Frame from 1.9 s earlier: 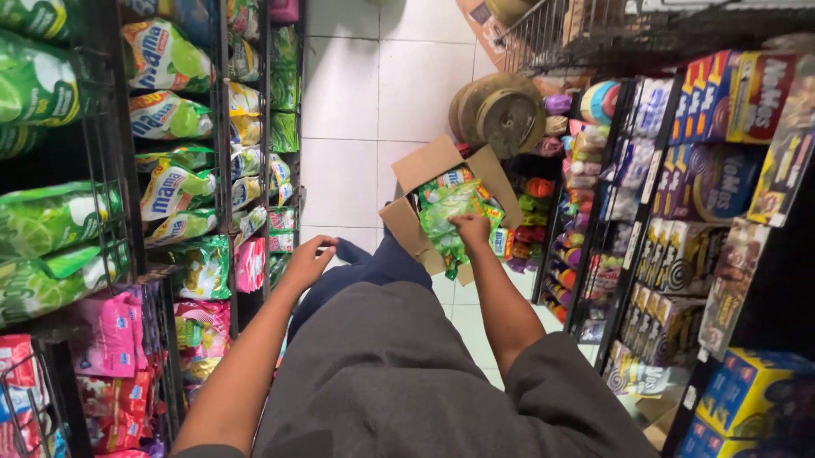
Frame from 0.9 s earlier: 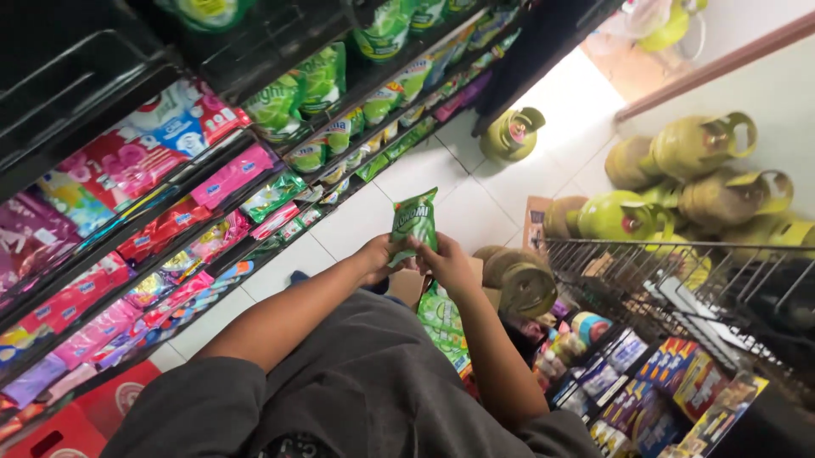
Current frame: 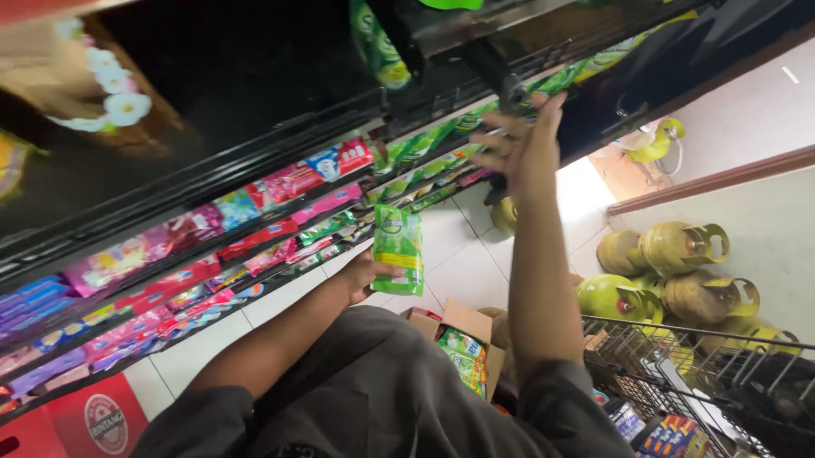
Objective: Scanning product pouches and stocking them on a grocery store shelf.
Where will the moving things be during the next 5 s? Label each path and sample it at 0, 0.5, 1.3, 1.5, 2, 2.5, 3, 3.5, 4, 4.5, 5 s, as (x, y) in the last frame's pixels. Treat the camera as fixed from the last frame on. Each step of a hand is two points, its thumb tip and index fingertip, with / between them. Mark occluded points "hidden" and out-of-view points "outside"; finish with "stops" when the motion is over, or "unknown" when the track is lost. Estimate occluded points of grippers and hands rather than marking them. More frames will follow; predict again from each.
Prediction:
green Ekonomi soap pouch: (399, 249) (361, 257) (385, 239) (390, 234) (420, 231) (440, 231) (429, 230) (477, 204) (523, 201) outside outside
black handheld barcode scanner: (490, 70) (506, 98) (430, 330) (445, 323) (485, 298) (525, 96) (478, 49) (510, 66) stops
left hand: (400, 274)/(405, 249) (364, 288)/(376, 258) (370, 281)/(396, 250) (378, 274)/(402, 247) (407, 256)/(429, 236) (420, 227)/(462, 221) (410, 215)/(458, 223) (466, 217)/(450, 186) (503, 202)/(506, 184) (564, 141)/(573, 120) (770, 21)/(794, 0)
right hand: (552, 104)/(526, 101) (504, 171)/(519, 137) (425, 360)/(428, 338) (432, 351)/(433, 341) (481, 324)/(485, 299) (543, 150)/(566, 102) (494, 76)/(499, 35) (522, 173)/(510, 152) (512, 221)/(512, 209) outside outside

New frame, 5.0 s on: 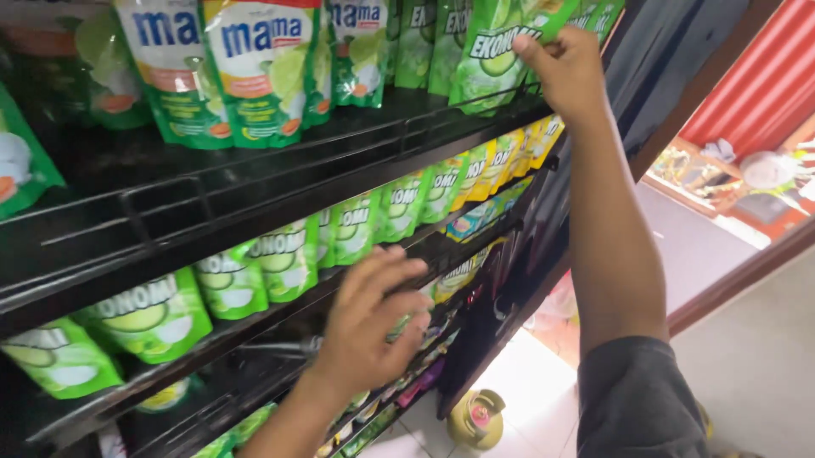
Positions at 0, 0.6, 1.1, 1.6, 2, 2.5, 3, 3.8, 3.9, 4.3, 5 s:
green Ekonomi soap pouch: (503, 53) (489, 37) (521, 37) (533, 38) (536, 37) (537, 34) hidden hidden hidden hidden hidden
left hand: (422, 317)/(423, 303) (404, 157)/(401, 127) (380, 140)/(359, 111) (379, 139)/(357, 110) (382, 141)/(362, 110) (402, 250)/(401, 231) outside/(395, 454) outside outside outside outside
right hand: (518, 40)/(521, 46) (519, 14)/(521, 40) (534, 64)/(542, 48) (550, 60)/(578, 54) (551, 59)/(576, 53) (574, 86)/(585, 92) (430, 369)/(434, 371) outside outside outside outside

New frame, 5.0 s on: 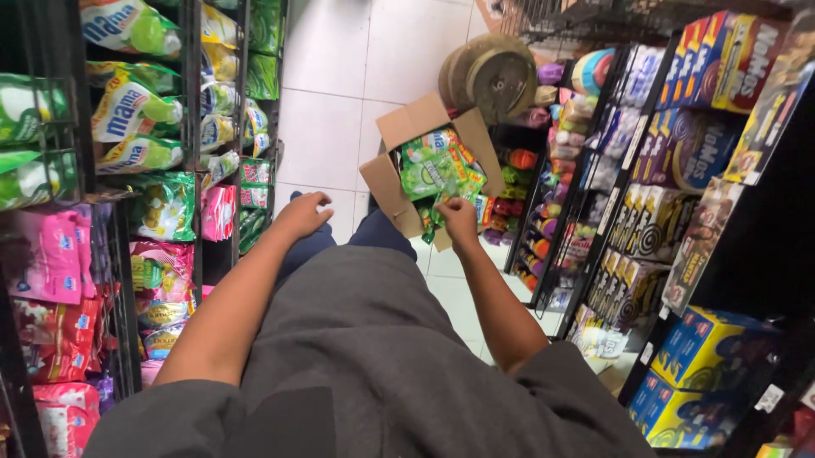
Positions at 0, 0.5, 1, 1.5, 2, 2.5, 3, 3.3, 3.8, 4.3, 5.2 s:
green Ekonomi soap pouch: (430, 178) (327, 166) (193, 161) (174, 170) (157, 99) (167, 159) (162, 251) (184, 261) (174, 280) (172, 293) (186, 324)
black handheld barcode scanner: outside outside outside outside outside outside (194, 191) (292, 284) (288, 312) (276, 316) outside
left hand: (333, 213)/(329, 201) (336, 222)/(340, 186) (206, 230)/(211, 190) (144, 151)/(217, 162) (142, 138)/(128, 83) (167, 205)/(140, 157) (173, 304)/(145, 257) (196, 306)/(172, 270) (184, 322)/(162, 294) (179, 336)/(159, 306) (191, 367)/(173, 339)
right hand: (437, 203)/(443, 208) (363, 176)/(375, 153) (248, 210)/(255, 225) (124, 253)/(118, 251) outside outside (216, 287)/(172, 242) (285, 327)/(282, 306) (281, 351)/(283, 344) (273, 353)/(270, 335) outside

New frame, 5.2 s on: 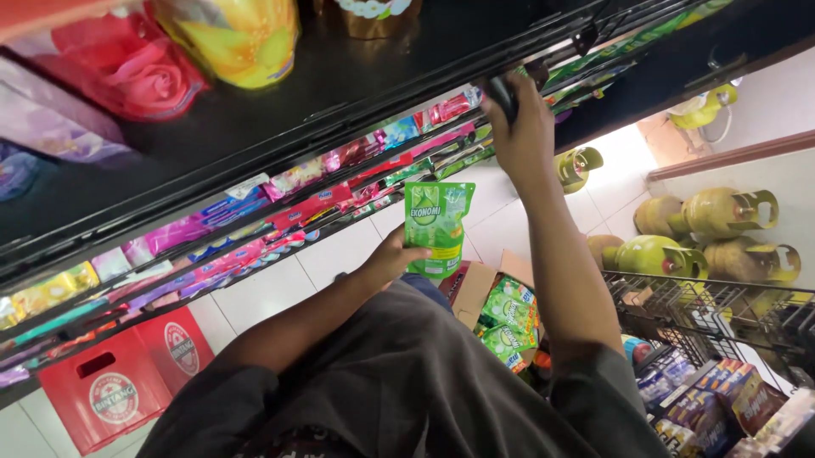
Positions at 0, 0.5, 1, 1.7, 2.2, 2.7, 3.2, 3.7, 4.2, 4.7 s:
green Ekonomi soap pouch: (436, 229) (433, 234) (449, 224) (788, 133) outside outside outside outside outside outside
left hand: (429, 253)/(433, 228) (426, 259)/(430, 232) (453, 253)/(459, 234) (737, 145)/(762, 94) outside outside outside outside outside outside
right hand: (486, 103)/(504, 80) (485, 87)/(508, 59) (495, 220)/(521, 190) (761, 150)/(759, 122) outside outside outside outside outside outside

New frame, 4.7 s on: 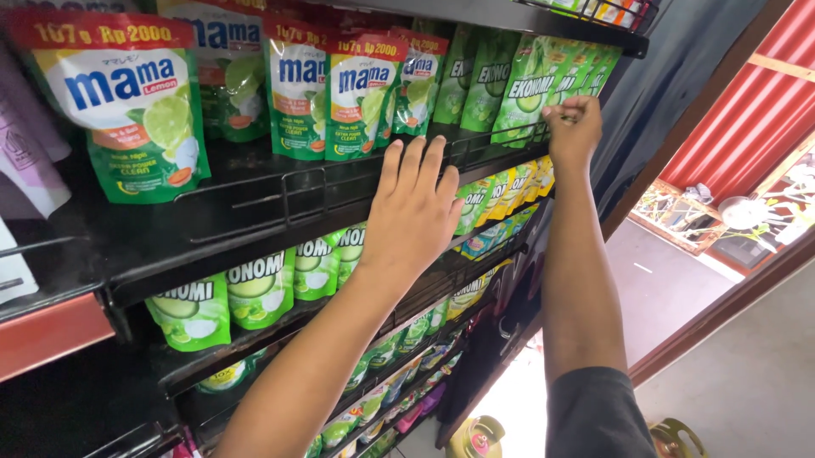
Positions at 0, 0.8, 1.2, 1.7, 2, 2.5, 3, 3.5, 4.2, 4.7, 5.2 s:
left hand: (460, 203)/(448, 170) outside outside outside outside outside outside outside outside outside outside
right hand: (546, 112)/(566, 106) outside outside outside outside outside outside outside outside outside outside

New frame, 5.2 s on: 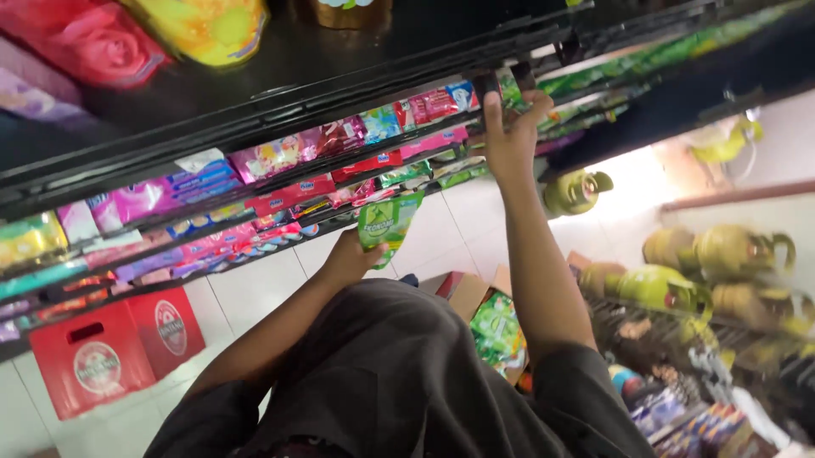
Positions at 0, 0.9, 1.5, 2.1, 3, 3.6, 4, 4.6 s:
green Ekonomi soap pouch: (387, 225) (361, 220) (339, 241) (337, 258) (407, 228) (461, 229) (516, 205) (572, 215)
black handheld barcode scanner: (489, 92) (462, 230) (410, 300) (401, 329) (467, 89) (467, 106) stops
left hand: (384, 248)/(385, 236) (380, 239)/(371, 217) (336, 240)/(349, 232) (332, 258)/(349, 247) (399, 211)/(442, 209) (469, 218)/(475, 217) (498, 203)/(495, 197) (558, 202)/(549, 197)
right hand: (492, 100)/(518, 96) (457, 279)/(447, 241) (405, 322)/(416, 317) (393, 353)/(407, 330) (457, 92)/(476, 61) (514, 180)/(510, 166) (520, 222)/(514, 216) (556, 227)/(563, 208)

